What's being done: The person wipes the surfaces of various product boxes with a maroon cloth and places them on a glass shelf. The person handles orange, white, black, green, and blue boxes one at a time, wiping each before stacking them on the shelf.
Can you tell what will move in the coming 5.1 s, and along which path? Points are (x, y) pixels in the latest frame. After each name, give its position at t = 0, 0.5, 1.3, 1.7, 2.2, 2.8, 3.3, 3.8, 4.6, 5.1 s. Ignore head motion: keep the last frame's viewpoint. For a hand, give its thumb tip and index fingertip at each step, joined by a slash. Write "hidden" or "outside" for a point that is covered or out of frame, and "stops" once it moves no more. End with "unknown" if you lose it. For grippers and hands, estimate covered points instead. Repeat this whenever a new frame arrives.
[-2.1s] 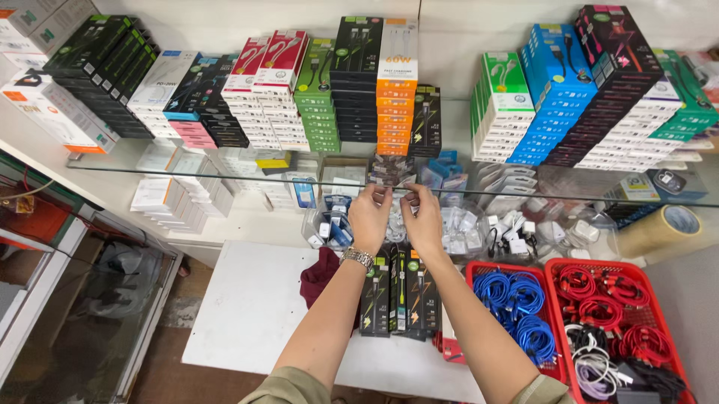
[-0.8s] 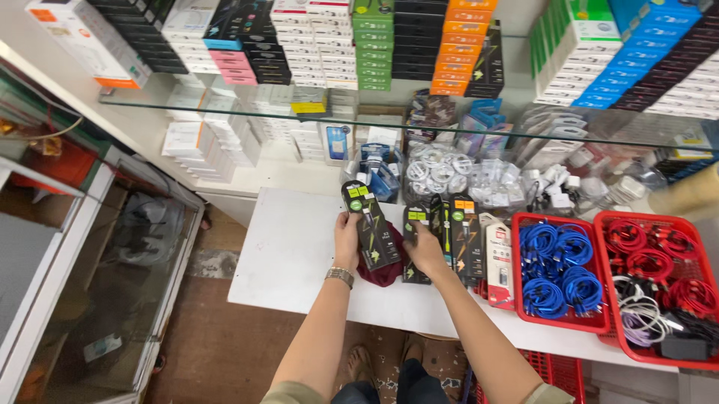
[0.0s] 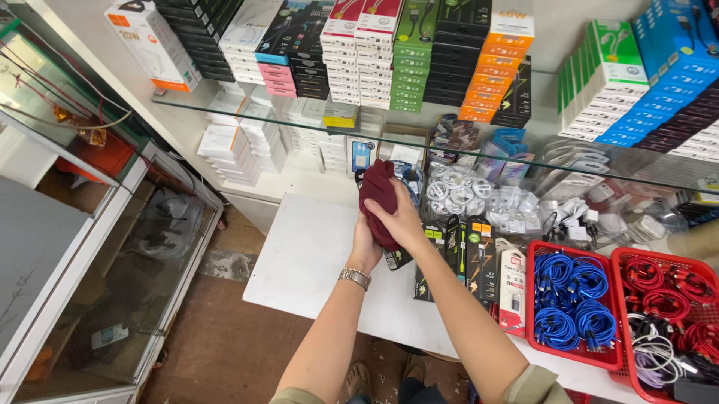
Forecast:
maroon cloth: (379, 202) (426, 201) (443, 185) (396, 201) (410, 210) (416, 222) (417, 187) (409, 188) (395, 205) (385, 215)
black cable box with yellow-green label: (388, 230) (384, 213) (403, 220) (395, 212) (388, 202) (371, 179) (406, 217) (370, 209) (369, 218) (343, 200)
left hand: (362, 203)/(379, 194) (375, 189)/(395, 194) (400, 199)/(405, 196) (370, 176)/(398, 172) (380, 176)/(390, 175) (360, 158)/(351, 159) (392, 175)/(412, 173) (399, 211)/(380, 173) (371, 193)/(352, 178) (336, 185)/(325, 184)
right hand: (367, 206)/(388, 180) (430, 192)/(434, 179) (436, 167)/(441, 159) (385, 199)/(403, 180) (402, 201)/(414, 185) (401, 217)/(411, 193) (408, 180)/(424, 165) (399, 184)/(412, 161) (392, 189)/(404, 177) (370, 214)/(390, 184)

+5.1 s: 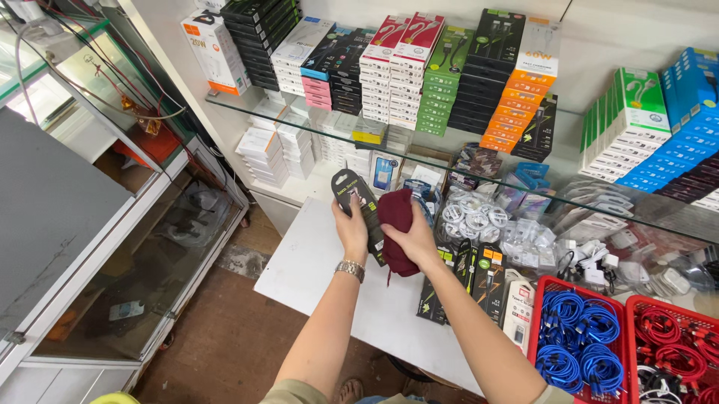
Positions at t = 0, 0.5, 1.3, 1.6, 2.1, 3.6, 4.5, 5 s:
maroon cloth: (397, 228) (393, 248) (402, 278) (402, 278) (402, 278) (402, 278) (383, 240) (398, 225)
black cable box with yellow-green label: (359, 211) (340, 211) (549, 167) (566, 129) (561, 106) (537, 125) stops
black cable box with yellow-green label: (435, 290) (435, 290) (435, 290) (435, 290) (435, 290) (408, 232) (365, 231) (376, 250)
black cable box with yellow-green label: (463, 273) (463, 273) (463, 273) (463, 273) (463, 273) (449, 283) (436, 291) (436, 291)
left hand: (354, 195)/(344, 194) (319, 195)/(336, 198) (507, 178)/(506, 169) (527, 166)/(525, 151) (525, 167)/(530, 131) (400, 231)/(398, 222) (365, 234)/(365, 224) (373, 258)/(374, 235)
right hand: (383, 226)/(405, 201) (388, 259)/(406, 235) (528, 198)/(545, 181) (531, 166)/(567, 143) (531, 150)/(557, 122) (432, 281)/(435, 272) (369, 257)/(393, 232) (391, 226)/(415, 215)

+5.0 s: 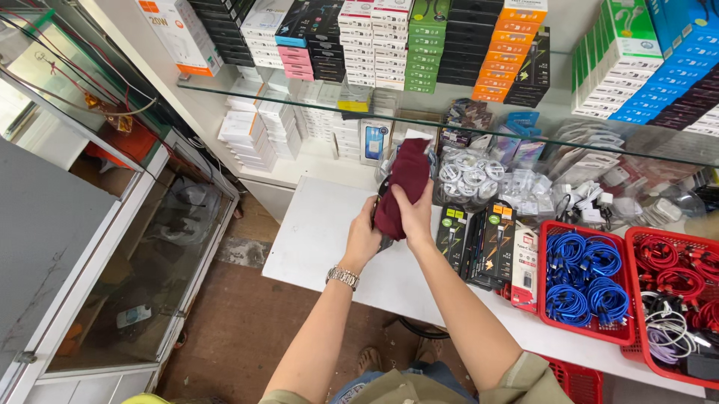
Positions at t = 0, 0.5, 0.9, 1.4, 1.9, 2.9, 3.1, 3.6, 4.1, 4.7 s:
maroon cloth: (403, 185) (414, 196) (398, 210) (399, 231) (423, 183) (386, 212) (389, 212) (384, 208) (402, 181) (399, 235)
black cable box with yellow-green label: (385, 211) (386, 211) (373, 197) (339, 204) (392, 221) (340, 178) (335, 190) (367, 193) (381, 224) (390, 190)
left hand: (381, 222)/(380, 199) (382, 227)/(382, 206) (366, 193)/(364, 180) (328, 185)/(329, 188) (391, 204)/(396, 205) (349, 164)/(327, 163) (330, 173)/(345, 176) (348, 177)/(372, 180) (395, 217)/(393, 192) (394, 185)/(372, 164)
right hand: (395, 187)/(418, 173) (412, 187)/(430, 176) (390, 206)/(406, 183) (388, 232)/(406, 200) (418, 171)/(438, 158) (379, 221)/(396, 196) (381, 223)/(395, 192) (375, 207)/(393, 178) (394, 165)/(401, 154) (408, 205)/(406, 206)

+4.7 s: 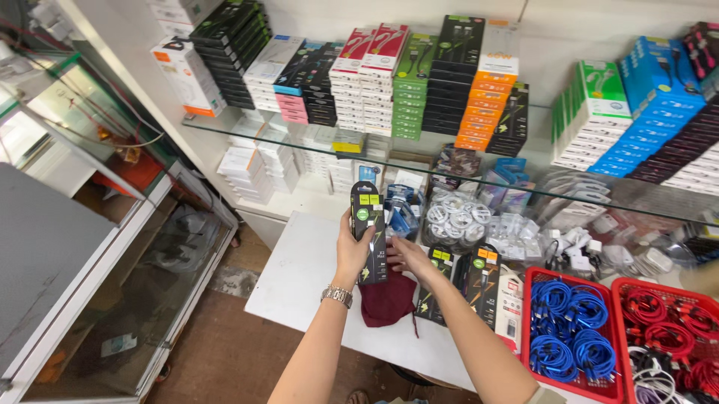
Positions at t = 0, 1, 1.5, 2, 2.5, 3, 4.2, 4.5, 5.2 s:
maroon cloth: (386, 299) (386, 299) (386, 299) (386, 299) (386, 299) (388, 289) (391, 258) (379, 239) (393, 241)
black cable box with yellow-green label: (368, 232) (515, 108) stops
black cable box with yellow-green label: (434, 285) (434, 285) (434, 285) (435, 286) (430, 291) (359, 243) (369, 256) (362, 268) (369, 273)
left hand: (375, 227)/(356, 205) (496, 143)/(494, 132) (480, 163)/(482, 148) (435, 246)/(422, 238) (433, 277)/(424, 272) (340, 233)/(355, 231) (355, 235)/(384, 240) (370, 250)/(379, 236) (380, 249)/(389, 251)
right hand: (393, 244)/(392, 245) (509, 148)/(522, 125) (520, 153)/(537, 136) (452, 250)/(446, 255) (439, 269)/(435, 273) (380, 307)/(387, 272) (397, 241)/(415, 226) (389, 222)/(398, 213) (408, 217)/(417, 204)

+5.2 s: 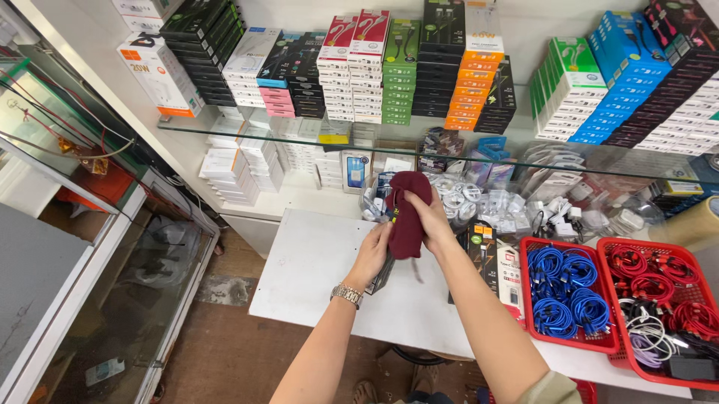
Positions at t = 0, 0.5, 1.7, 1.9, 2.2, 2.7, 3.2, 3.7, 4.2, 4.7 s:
maroon cloth: (408, 212) (395, 247) (390, 184) (375, 200) (396, 186) (393, 201) (395, 202) (403, 184) (415, 191) (426, 246)
black cable box with yellow-green label: (385, 247) (355, 207) (377, 230) (359, 220) (373, 214) (347, 173) (379, 186) (378, 219) (385, 205) (393, 198)
left hand: (391, 224)/(399, 226) (340, 183)/(347, 184) (360, 195)/(375, 199) (338, 188)/(345, 191) (358, 180)/(357, 184) (365, 163)/(322, 174) (369, 185)/(388, 180) (389, 202)/(389, 187) (393, 196)/(394, 190) (393, 191)/(388, 186)
right hand: (415, 190)/(421, 178) (385, 236)/(395, 219) (384, 169)/(391, 161) (366, 196)/(378, 174) (401, 170)/(404, 168) (382, 206)/(400, 180) (385, 197)/(398, 176) (396, 169)/(399, 158) (403, 177)/(412, 168) (416, 210)/(407, 208)

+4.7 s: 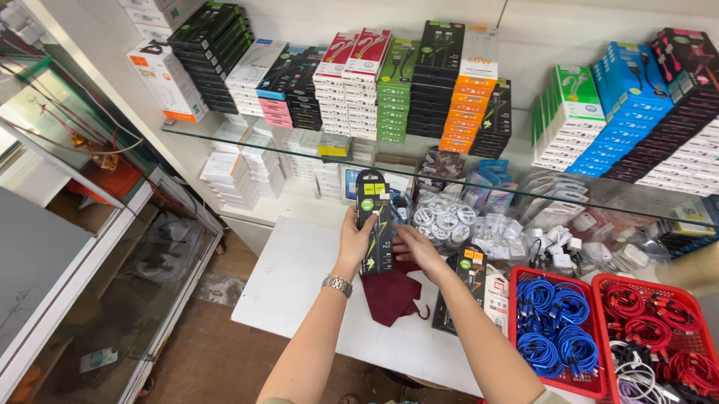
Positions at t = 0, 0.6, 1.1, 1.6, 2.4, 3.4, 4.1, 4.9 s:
black cable box with yellow-green label: (374, 222) (484, 169) (493, 106) stops
stack of green and white cable boxes: (567, 118) (567, 118) (567, 118) (567, 118) (567, 118) (551, 138) (472, 224) (337, 245)
left hand: (376, 215)/(371, 209) (465, 198)/(461, 179) (480, 130)/(467, 118) (487, 160)/(483, 117) (525, 161)/(526, 154) (542, 140)/(545, 154) (436, 249)/(440, 243) (312, 265)/(326, 264)
right hand: (401, 234)/(395, 231) (487, 198)/(492, 179) (510, 121)/(522, 105) (496, 136)/(509, 109) (560, 175)/(561, 169) (586, 155)/(553, 154) (477, 276)/(458, 260) (342, 275)/(350, 267)

